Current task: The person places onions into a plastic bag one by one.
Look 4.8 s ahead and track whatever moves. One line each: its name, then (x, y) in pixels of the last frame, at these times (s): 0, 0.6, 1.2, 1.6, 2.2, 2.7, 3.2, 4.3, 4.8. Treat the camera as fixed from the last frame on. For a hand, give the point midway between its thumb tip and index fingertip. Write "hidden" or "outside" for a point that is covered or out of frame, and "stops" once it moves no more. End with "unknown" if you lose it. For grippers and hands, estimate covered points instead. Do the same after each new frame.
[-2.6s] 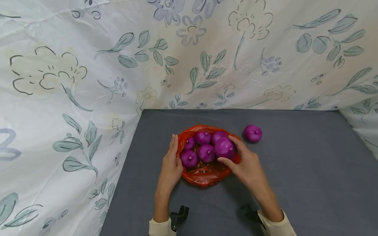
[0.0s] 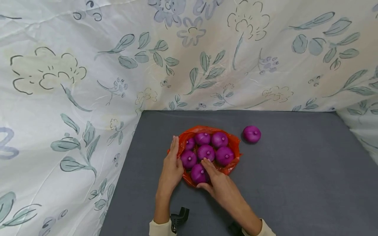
right hand: (201, 174) (212, 162) (246, 137) (258, 129) (260, 128) (259, 129) (257, 131) (256, 131) (258, 128)

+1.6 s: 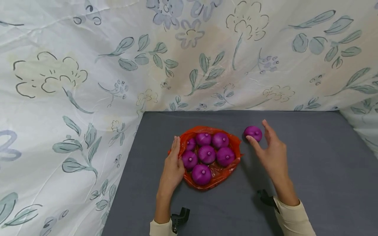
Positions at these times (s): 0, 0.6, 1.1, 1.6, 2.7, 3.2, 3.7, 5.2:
purple onion: (253, 134) (253, 134) (253, 134) (252, 135) (253, 135) (255, 131) (251, 134) (215, 166)
right hand: (258, 131) (260, 129) (259, 131) (257, 132) (257, 133) (258, 129) (254, 134) (216, 169)

